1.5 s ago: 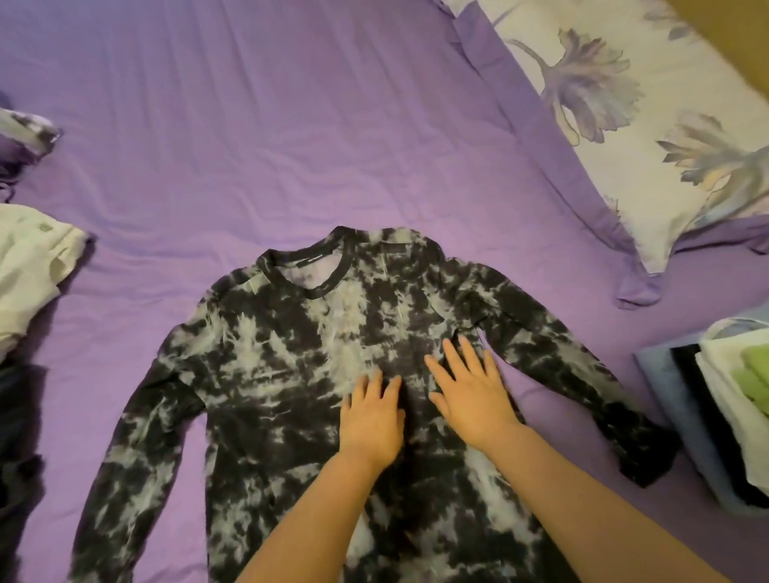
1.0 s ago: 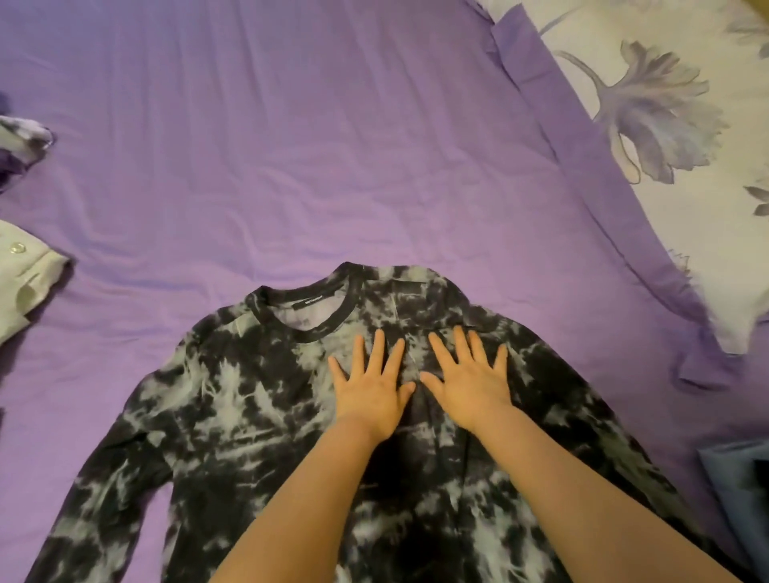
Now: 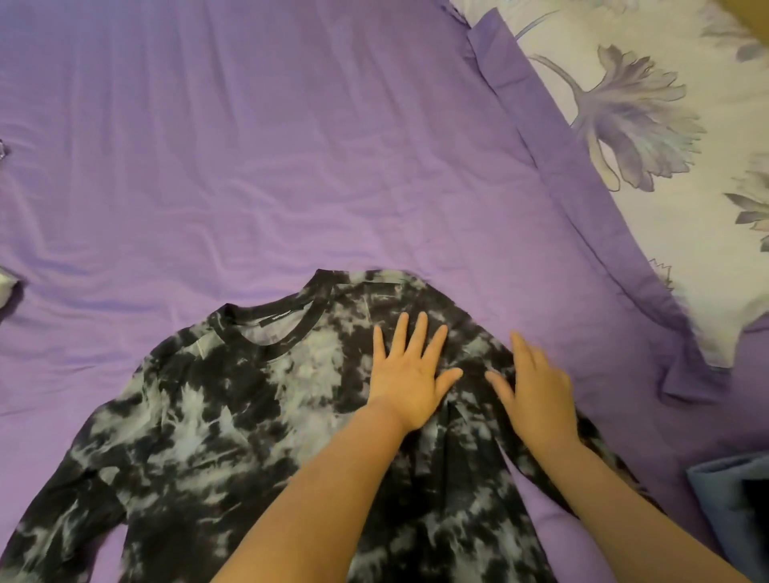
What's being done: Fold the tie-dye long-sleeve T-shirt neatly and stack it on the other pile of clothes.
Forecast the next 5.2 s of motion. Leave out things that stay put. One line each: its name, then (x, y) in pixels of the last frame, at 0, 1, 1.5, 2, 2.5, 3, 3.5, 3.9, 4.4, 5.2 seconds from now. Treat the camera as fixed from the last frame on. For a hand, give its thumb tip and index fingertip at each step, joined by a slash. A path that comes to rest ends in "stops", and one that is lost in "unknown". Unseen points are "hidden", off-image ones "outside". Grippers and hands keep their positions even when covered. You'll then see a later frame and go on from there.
black and gray tie-dye long-sleeve T-shirt: (318, 499) (328, 506) (334, 553) (322, 544) (322, 522) (324, 512) (312, 537) (265, 573) outside outside
left hand: (460, 367)/(441, 321) (495, 354)/(465, 303) (551, 392)/(584, 402) (292, 412)/(304, 410) (244, 417)/(229, 425) (188, 434)/(142, 412) (136, 473)/(101, 454) outside outside outside
right hand: (490, 372)/(510, 342) (591, 450)/(613, 443) (582, 354)/(597, 335) (418, 368)/(407, 343) (452, 343)/(452, 327) (362, 375)/(372, 325) (238, 440)/(253, 390) outside/(85, 524) outside outside

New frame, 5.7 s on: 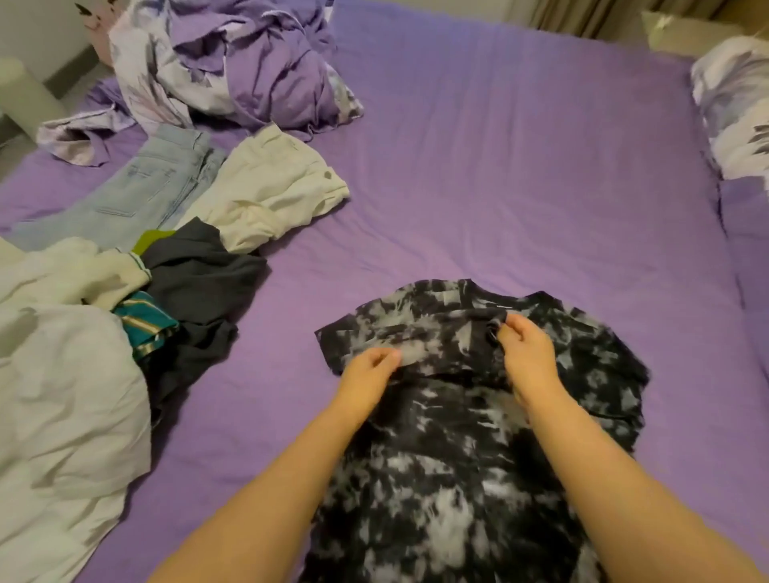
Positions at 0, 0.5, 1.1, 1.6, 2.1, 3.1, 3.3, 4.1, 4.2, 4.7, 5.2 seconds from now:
black and gray tie-dye long-sleeve T-shirt: (469, 463) (501, 453) (496, 451) (497, 477) (494, 476) (496, 499) (506, 505) (525, 413) (521, 405) (506, 382) (498, 379)
left hand: (397, 347)/(404, 352) (460, 380)/(456, 347) (491, 379)/(474, 349) (500, 448)/(473, 413) outside outside outside (465, 350)/(463, 353) (456, 327)/(459, 333) (442, 282)/(437, 275) (517, 353)/(524, 349)
right hand: (501, 322)/(493, 311) (566, 368)/(604, 358) (547, 391)/(546, 364) (526, 467)/(527, 428) outside outside outside (561, 379)/(563, 381) (561, 359)/(558, 355) (550, 308)/(546, 297) (521, 400)/(532, 362)

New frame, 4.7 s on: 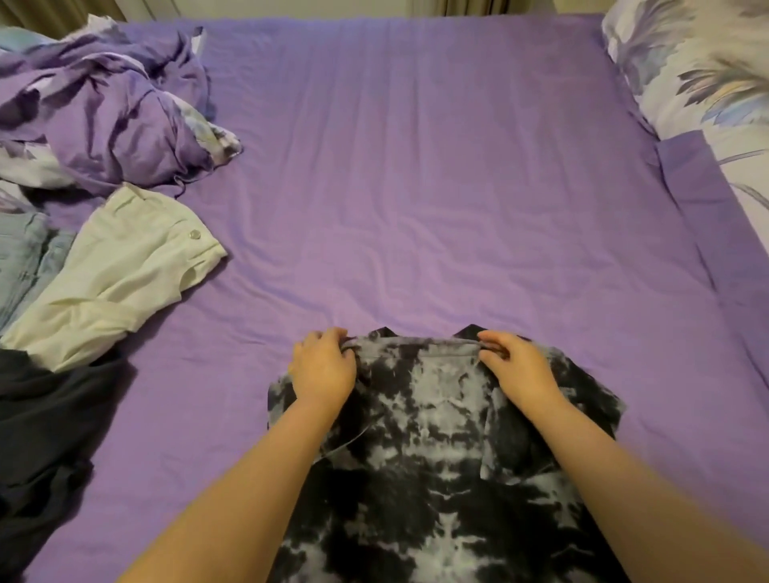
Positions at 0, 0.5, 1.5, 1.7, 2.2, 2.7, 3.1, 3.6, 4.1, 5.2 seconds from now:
black and gray tie-dye long-sleeve T-shirt: (442, 463) (433, 459) (440, 461) (450, 458) (418, 448) (438, 456) (439, 476) (428, 541) outside outside
left hand: (343, 345)/(340, 333) (450, 420)/(460, 410) (407, 441)/(420, 444) (350, 443)/(372, 418) (259, 403)/(245, 379) (286, 490)/(284, 502) (266, 525)/(271, 527) outside outside outside
right hand: (482, 351)/(478, 334) (467, 481)/(474, 424) (420, 460)/(423, 409) (377, 453)/(382, 409) (289, 402)/(293, 359) (359, 496)/(386, 486) outside/(422, 543) outside outside outside

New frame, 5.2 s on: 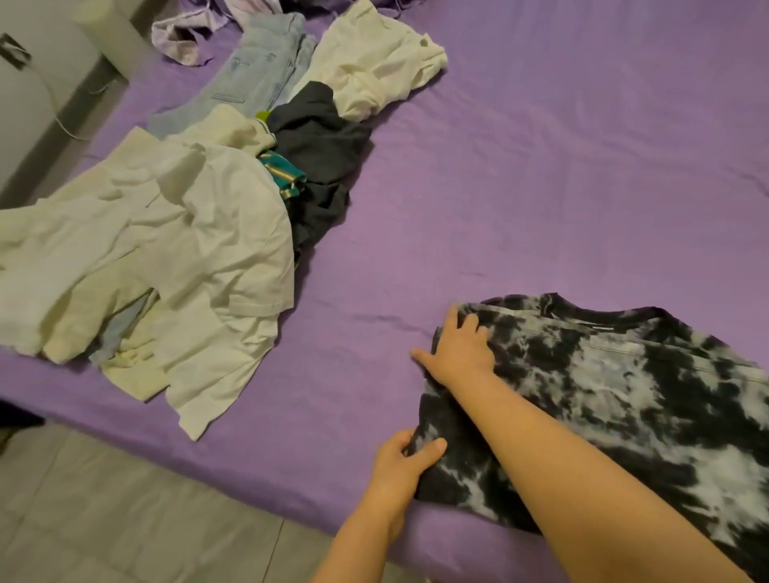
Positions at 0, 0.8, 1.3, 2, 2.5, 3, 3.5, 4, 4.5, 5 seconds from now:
black and gray tie-dye long-sleeve T-shirt: (595, 427) (725, 460) (747, 466) outside outside (751, 429) outside outside outside outside
left hand: (445, 443)/(441, 437) (724, 550)/(716, 516) (766, 578)/(738, 527) (651, 542)/(643, 547) (670, 437)/(678, 440) (628, 411)/(621, 374) (689, 387)/(680, 404) outside outside outside
right hand: (416, 349)/(456, 302) (726, 395)/(717, 357) (749, 436)/outside outside outside (735, 438)/(741, 405) outside outside outside outside

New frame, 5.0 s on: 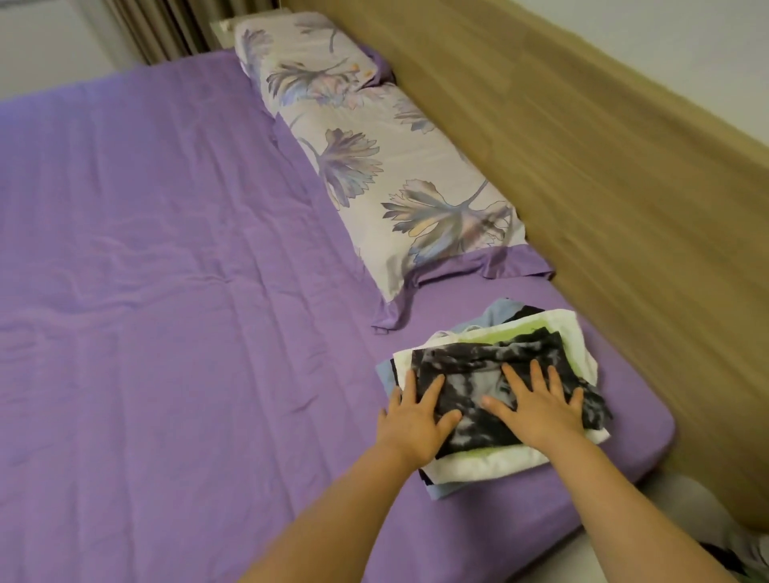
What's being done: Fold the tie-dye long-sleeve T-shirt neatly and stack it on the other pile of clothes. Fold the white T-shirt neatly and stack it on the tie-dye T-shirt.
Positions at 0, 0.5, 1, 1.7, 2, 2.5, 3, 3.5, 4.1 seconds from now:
black and gray tie-dye long-sleeve T-shirt: (493, 391) (465, 413) (465, 413) hidden hidden hidden hidden hidden hidden
left hand: (456, 409)/(438, 374) (307, 455)/(302, 436) outside unknown
right hand: (483, 394)/(505, 360) (381, 425)/(379, 409) outside unknown

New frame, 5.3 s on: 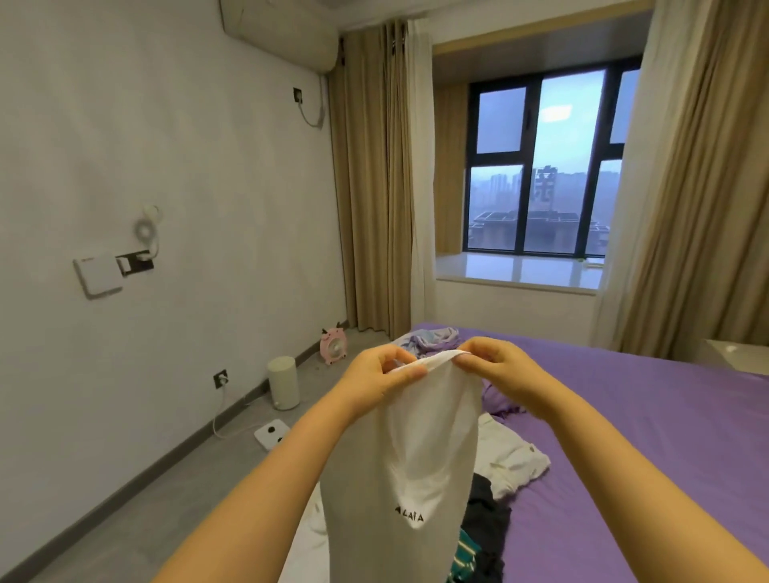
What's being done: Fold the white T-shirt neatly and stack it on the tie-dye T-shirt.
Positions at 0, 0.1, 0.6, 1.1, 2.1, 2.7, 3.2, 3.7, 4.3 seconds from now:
white T-shirt with small black logo: (396, 493) (405, 505) outside outside outside outside outside outside outside
left hand: (424, 366)/(420, 368) (421, 380)/(414, 368) (425, 405)/(411, 412) (473, 371)/(461, 384) outside outside outside (616, 582)/outside (642, 576)/(632, 555)
right hand: (453, 353)/(450, 366) (464, 347)/(466, 366) (521, 396)/(522, 413) (741, 499)/(732, 509) outside outside outside outside outside

